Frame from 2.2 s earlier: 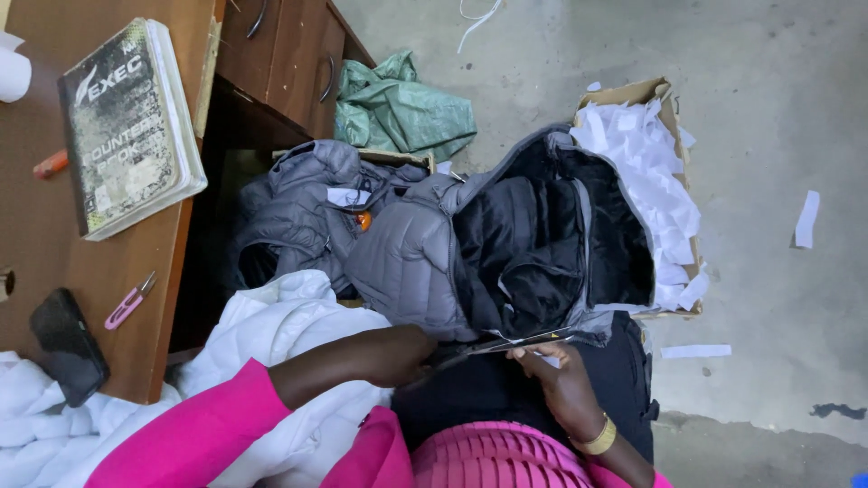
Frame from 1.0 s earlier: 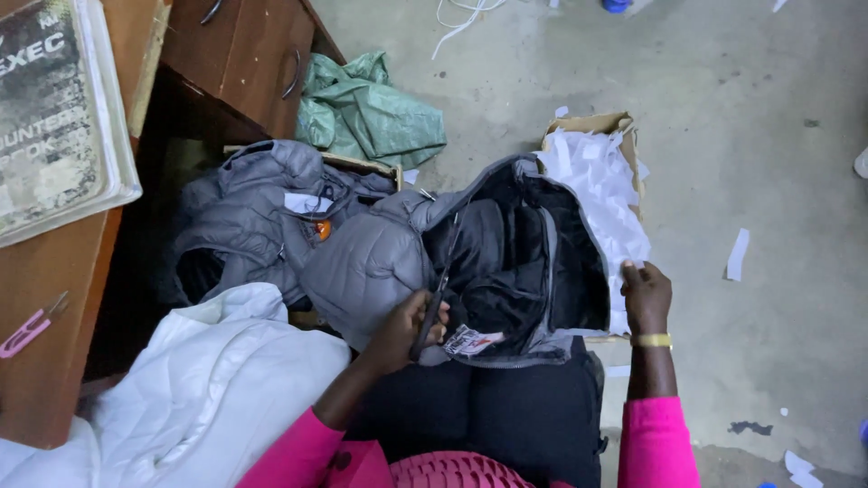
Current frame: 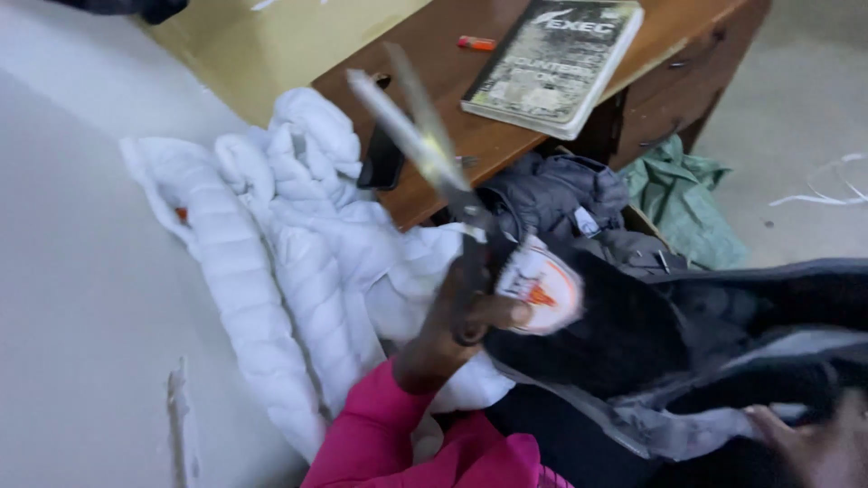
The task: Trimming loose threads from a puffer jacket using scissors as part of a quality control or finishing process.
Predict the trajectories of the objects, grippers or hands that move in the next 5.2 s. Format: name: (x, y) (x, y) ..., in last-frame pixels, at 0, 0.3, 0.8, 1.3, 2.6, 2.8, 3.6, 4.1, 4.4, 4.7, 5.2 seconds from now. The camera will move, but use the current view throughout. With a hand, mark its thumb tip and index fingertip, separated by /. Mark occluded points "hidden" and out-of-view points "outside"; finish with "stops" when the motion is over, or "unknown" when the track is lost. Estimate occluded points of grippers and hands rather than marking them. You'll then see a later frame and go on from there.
large scissors with black and red handles: (454, 190) (36, 266) (263, 200) (242, 109) (568, 71) stops
gray puffer jacket with black lining: (665, 346) (328, 261) (380, 314) (441, 304) stops
gray puffer jacket with black lining: (583, 224) (583, 224) (583, 224) (583, 224) (583, 224) (587, 231) (760, 401) (780, 398) (808, 389) outside (805, 446)
small pink thread snips: (461, 163) (461, 163) (461, 163) (461, 163) hidden hidden (666, 355) (672, 385) (674, 402) (678, 424) outside
left hand: (524, 316)/(527, 275) (413, 243)/(402, 212) (286, 221)/(262, 215) (245, 138)/(229, 123) (608, 262)/(635, 258) (599, 240)/(598, 239) (692, 397)/(704, 384) (766, 487)/(809, 470) (797, 470)/(823, 411) (678, 446)/(701, 414) outside/(811, 480)
right hand: (731, 394)/(772, 357) (411, 407)/(420, 357) unknown

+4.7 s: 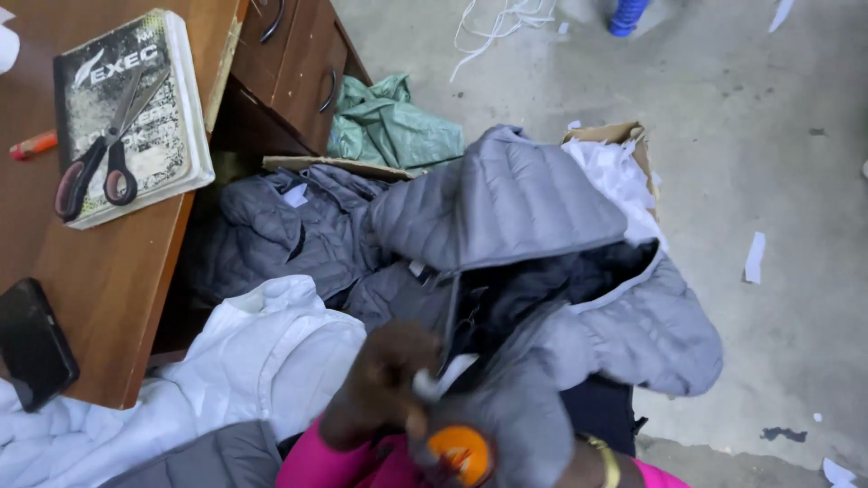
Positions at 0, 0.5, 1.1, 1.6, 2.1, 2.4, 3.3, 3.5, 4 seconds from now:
small pink thread snips: (426, 390) (511, 396) (530, 369) (539, 363) (549, 371) (546, 372) (540, 361) (535, 357) (533, 357)
left hand: (416, 438)/(427, 372) (513, 392)/(515, 342) (520, 381)/(527, 355) (530, 381)/(536, 351) (545, 392)/(544, 361) (542, 383)/(541, 360) (533, 374)/(533, 352) (528, 368)/(527, 343) (520, 359)/(529, 344)
right hand: (445, 466)/(445, 415) (558, 401)/(549, 384) (568, 387)/(583, 337) (576, 389)/(584, 336) (590, 384)/(579, 350) (580, 394)/(572, 368) (577, 391)/(573, 354) (578, 386)/(572, 354) (575, 388)/(578, 335)

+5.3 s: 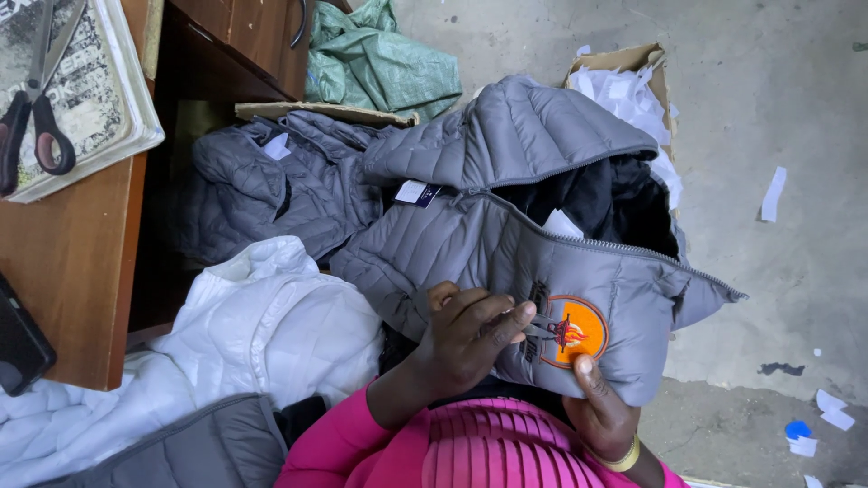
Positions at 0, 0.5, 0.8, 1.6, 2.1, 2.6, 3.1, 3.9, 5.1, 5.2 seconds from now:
left hand: (523, 323)/(529, 307) (523, 330)/(528, 308) (523, 337)/(541, 311) (525, 320)/(527, 309) (528, 319)/(527, 308) (533, 331)/(527, 306) (545, 349)/(534, 316) (544, 347)/(530, 320) (536, 355)/(524, 323) (542, 360)/(529, 329)
right hand: (585, 354)/(583, 302) (588, 351)/(587, 312) (582, 352)/(585, 300) (578, 353)/(574, 316) (574, 353)/(571, 320) (585, 351)/(594, 316) (585, 348)/(586, 314) (592, 344)/(574, 308) (599, 345)/(582, 306) (599, 345)/(580, 311)

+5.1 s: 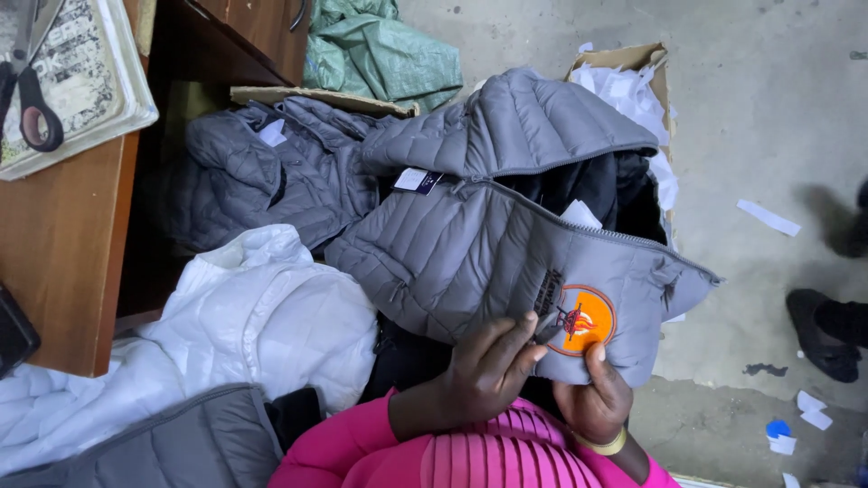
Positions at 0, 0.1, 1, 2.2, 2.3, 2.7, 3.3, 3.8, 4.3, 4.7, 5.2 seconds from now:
left hand: (540, 352)/(530, 319) (546, 356)/(534, 325) (551, 354)/(541, 325) (540, 344)/(533, 317) (541, 344)/(534, 317) (538, 340)/(530, 312) (542, 341)/(538, 316) (543, 334)/(545, 310) (542, 331)/(550, 310) (541, 327)/(548, 309) (540, 331)/(542, 312)
right hand: (601, 343)/(584, 304) (600, 343)/(582, 309) (597, 343)/(579, 307) (596, 343)/(584, 313) (597, 341)/(583, 307) (597, 346)/(580, 310) (603, 341)/(581, 307) (586, 353)/(577, 319) (593, 347)/(591, 304) (597, 344)/(599, 312) (600, 343)/(609, 303)

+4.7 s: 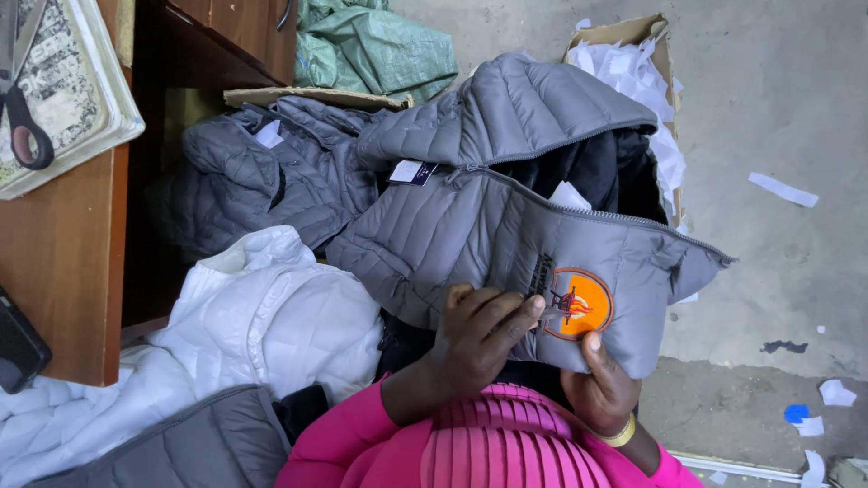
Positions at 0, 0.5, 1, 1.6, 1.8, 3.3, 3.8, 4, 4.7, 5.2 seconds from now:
right hand: (596, 333)/(598, 300) (598, 332)/(606, 291) (595, 333)/(604, 295) (597, 333)/(599, 298) (597, 333)/(599, 296) (587, 337)/(586, 303) (586, 340)/(590, 320) (589, 340)/(595, 314) (587, 338)/(599, 309) (587, 338)/(595, 301)

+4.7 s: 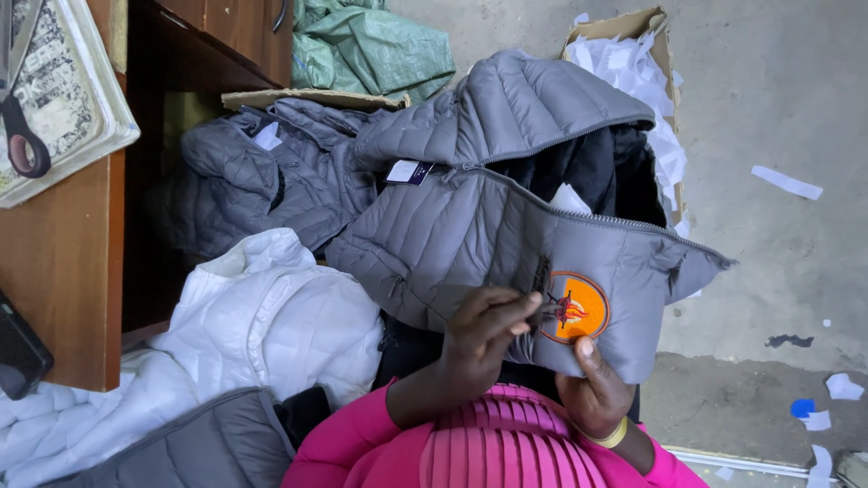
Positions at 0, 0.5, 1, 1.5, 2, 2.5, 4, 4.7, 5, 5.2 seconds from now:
small pink thread snips: (541, 312) (541, 310) (538, 312) (549, 312) (548, 315) (539, 313) (522, 314) (519, 309) (514, 302) (514, 299)
left hand: (521, 319)/(535, 297) (531, 313)/(531, 301) (529, 311)/(529, 297) (523, 316)/(543, 303) (538, 318)/(544, 304) (525, 309)/(535, 302) (516, 315)/(518, 295) (508, 316)/(518, 300) (506, 308)/(511, 291) (506, 306)/(512, 291)
right hand: (586, 338)/(598, 309) (586, 338)/(594, 300) (562, 348)/(565, 343) (581, 334)/(577, 305) (580, 335)/(577, 301) (574, 336)/(567, 311) (601, 315)/(581, 277) (607, 324)/(588, 277) stops

